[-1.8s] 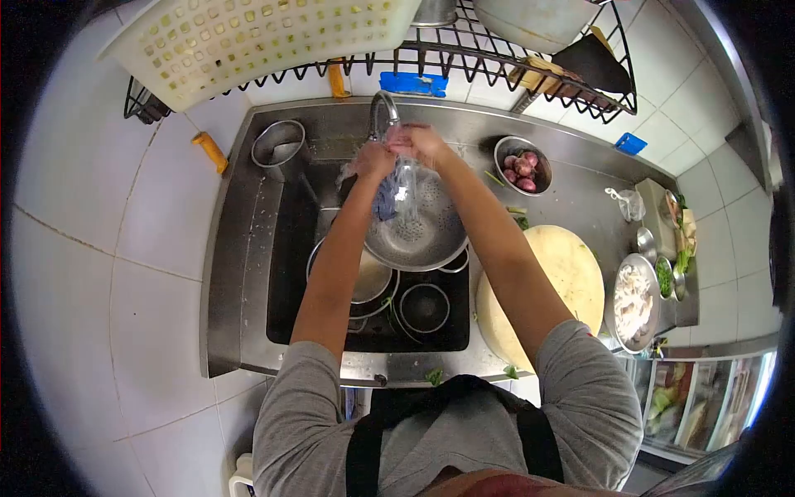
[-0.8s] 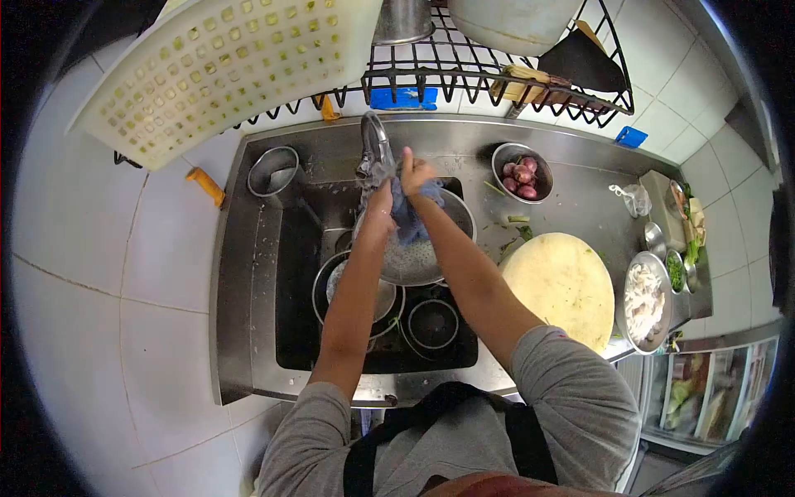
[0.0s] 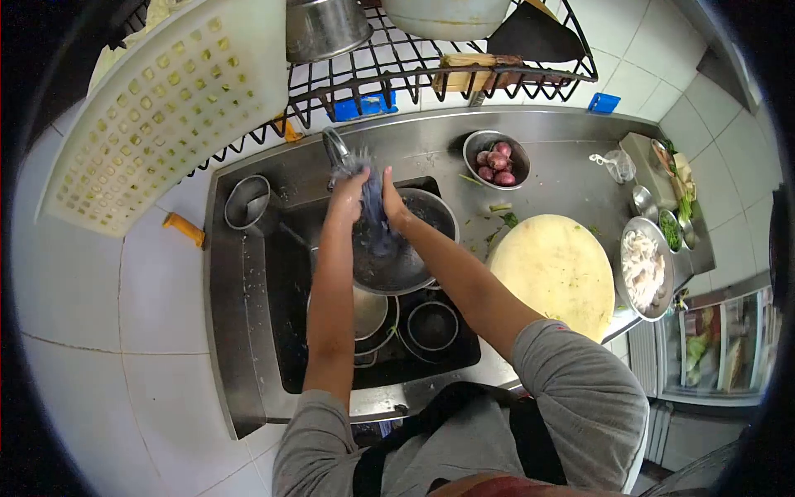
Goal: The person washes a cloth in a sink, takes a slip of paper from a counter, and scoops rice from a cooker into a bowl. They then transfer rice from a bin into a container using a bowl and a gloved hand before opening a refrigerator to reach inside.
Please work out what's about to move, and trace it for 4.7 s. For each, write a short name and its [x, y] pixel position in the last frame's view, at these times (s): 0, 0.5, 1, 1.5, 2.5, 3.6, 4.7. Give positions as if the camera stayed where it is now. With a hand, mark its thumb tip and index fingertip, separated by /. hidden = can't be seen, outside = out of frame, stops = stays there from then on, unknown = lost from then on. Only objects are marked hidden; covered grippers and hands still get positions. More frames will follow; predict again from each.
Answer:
blue-grey cloth: [374, 209] [384, 194] [358, 213] [367, 210] [372, 197] [367, 200] [364, 179]
left hand: [369, 168]/[373, 168] [355, 179]/[361, 181] [343, 190]/[352, 199] [371, 201]/[365, 197] [358, 186]/[362, 191] [348, 173]/[347, 175] [344, 174]/[360, 175]
right hand: [387, 169]/[367, 178] [378, 182]/[376, 183] [350, 182]/[359, 186] [351, 170]/[358, 162] [377, 190]/[366, 193] [384, 174]/[361, 175] [360, 182]/[379, 177]

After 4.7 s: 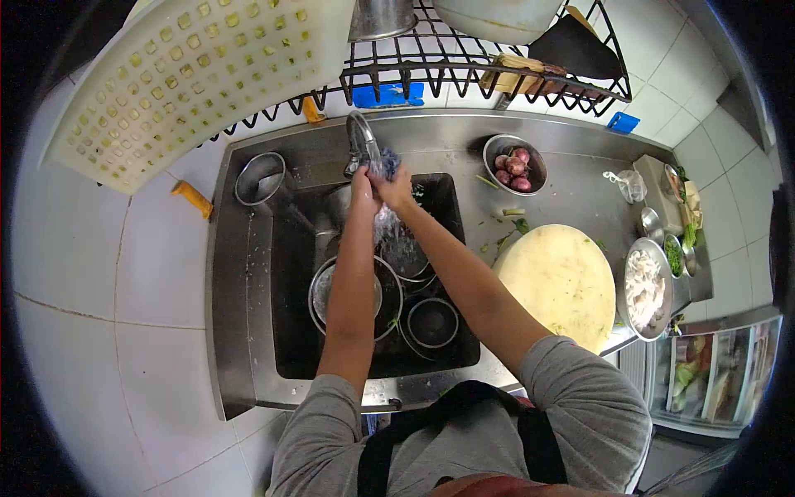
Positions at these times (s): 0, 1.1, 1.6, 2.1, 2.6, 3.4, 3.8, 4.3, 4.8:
blue-grey cloth: [384, 168] [427, 238] [448, 262] [456, 292] [607, 378] [675, 414] [672, 445] [653, 453] outside
left hand: [365, 160]/[380, 163] [411, 244]/[407, 224] [425, 241]/[441, 233] [446, 270]/[447, 254] [463, 267]/[468, 265] [671, 408]/[676, 412] [670, 441]/[671, 438] [649, 447]/[646, 453] [641, 483]/[640, 483]
right hand: [380, 170]/[398, 167] [416, 184]/[416, 178] [467, 227]/[443, 241] [432, 304]/[430, 262] [425, 318]/[430, 298] [661, 409]/[661, 406] [666, 443]/[666, 443] [635, 491]/outside outside

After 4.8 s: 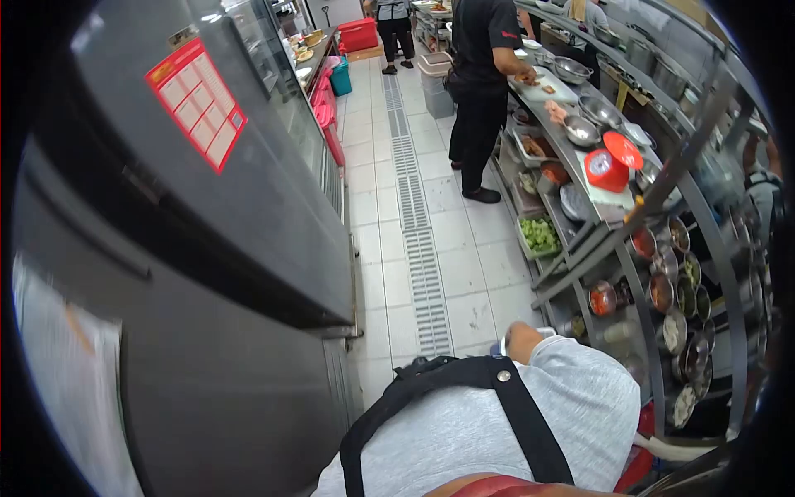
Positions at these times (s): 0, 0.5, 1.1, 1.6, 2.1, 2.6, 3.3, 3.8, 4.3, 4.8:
blue-grey cloth: [360, 341] [338, 201] [346, 128] [351, 93] [359, 80] [343, 96] [328, 70] [303, 66] stops
white dish of sliced fried food: hidden hidden [500, 56] [500, 56] [489, 49] [415, 28] [326, 36] [316, 41] [312, 14] [312, 14]
white paper order slip: hidden hidden hidden hidden hidden hidden hidden hidden [349, 24] [323, 20]
white paper order slip: hidden hidden hidden hidden hidden hidden hidden hidden [350, 25] [316, 22]
left hand: [375, 420]/[370, 411] [344, 202]/[336, 202] [355, 132]/[349, 135] [358, 86]/[355, 89] [366, 69]/[368, 70] [347, 85]/[341, 90] [331, 59]/[328, 65] [317, 44]/[311, 48] [343, 15]/[342, 13] [318, 22]/[318, 22]
right hand: [505, 340]/[511, 338] [463, 201]/[466, 200] [448, 46]/[449, 49] [495, 54]/[495, 58] [491, 62]/[488, 62] [424, 43]/[421, 45] [330, 41]/[329, 43] [318, 44]/[318, 48] [356, 44]/[357, 47] [326, 22]/[321, 25]

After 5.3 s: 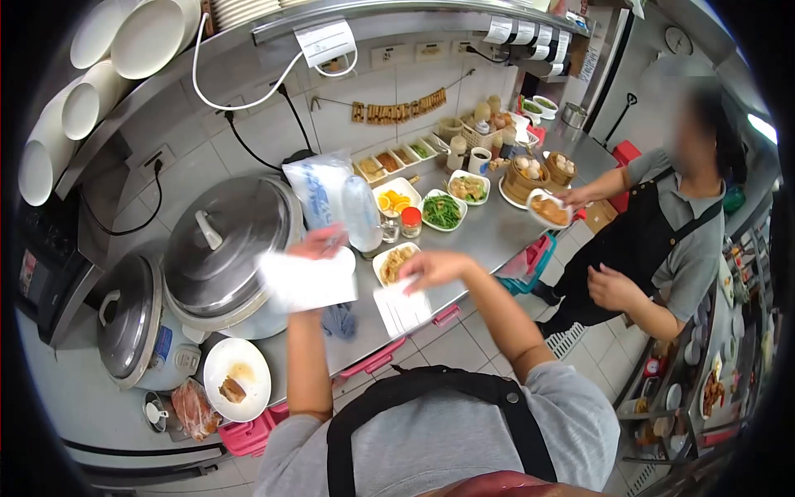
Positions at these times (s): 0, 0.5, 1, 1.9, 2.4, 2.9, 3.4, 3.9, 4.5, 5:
blue-grey cloth: [338, 322] [338, 322] [338, 322] [338, 322] [338, 322] [342, 305] [448, 299] [525, 254] hidden hidden
white paper order slip: [402, 307] [466, 39] [472, 27] hidden hidden hidden hidden hidden hidden hidden
white paper order slip: [308, 280] [306, 299] [305, 312] [574, 209] hidden hidden hidden hidden outside outside
left hand: [306, 274]/[316, 266] [199, 418]/[193, 396] [310, 321]/[307, 310] [547, 216]/[546, 221] [539, 143]/[539, 144] [354, 296]/[352, 303] [461, 303]/[444, 302] [529, 295]/[517, 289] outside unknown
right hand: [411, 275]/[405, 268] [473, 37]/[477, 43] [474, 58]/[477, 62] [580, 211]/[575, 206] [594, 307]/[604, 301] [554, 107]/[555, 106] [557, 68]/[553, 62] [534, 200]/[526, 187] outside outside

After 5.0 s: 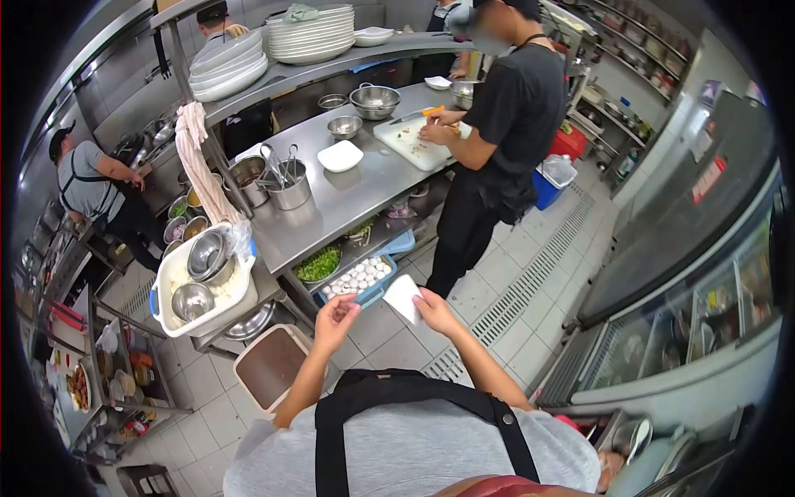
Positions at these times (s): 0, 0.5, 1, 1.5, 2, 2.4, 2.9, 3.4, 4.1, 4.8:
white paper order slip: [404, 298] [271, 185] [263, 175] [274, 161] [369, 47] outside outside hidden hidden hidden
left hand: [360, 311]/[356, 298] [274, 185]/[271, 182] [266, 171]/[260, 175] [278, 158]/[269, 164] [371, 51]/[366, 50] [342, 87]/[335, 81] [286, 187]/[277, 185] [275, 237]/[268, 240] [292, 297]/[288, 298] [307, 342]/[303, 343]
right hand: [412, 301]/[409, 303] [366, 82]/[373, 72] outside outside [390, 36]/[388, 31] outside outside [422, 5]/[409, 10] [321, 205]/[324, 209] [337, 169]/[340, 171]

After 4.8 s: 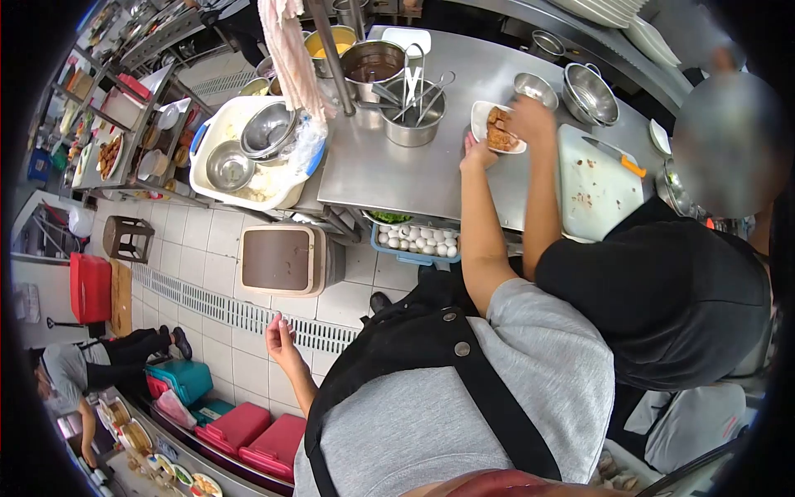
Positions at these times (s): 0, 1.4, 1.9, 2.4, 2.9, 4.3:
white dish of sliced fried food: [498, 128] [150, 380] [141, 427] [146, 431] stops
left hand: [281, 322]/[280, 316] [192, 433]/[194, 433] [185, 443]/[188, 443] unknown
right hand: [484, 138]/[487, 140] [155, 374]/[154, 370] [140, 416]/[141, 415] [142, 421]/[144, 420] stops

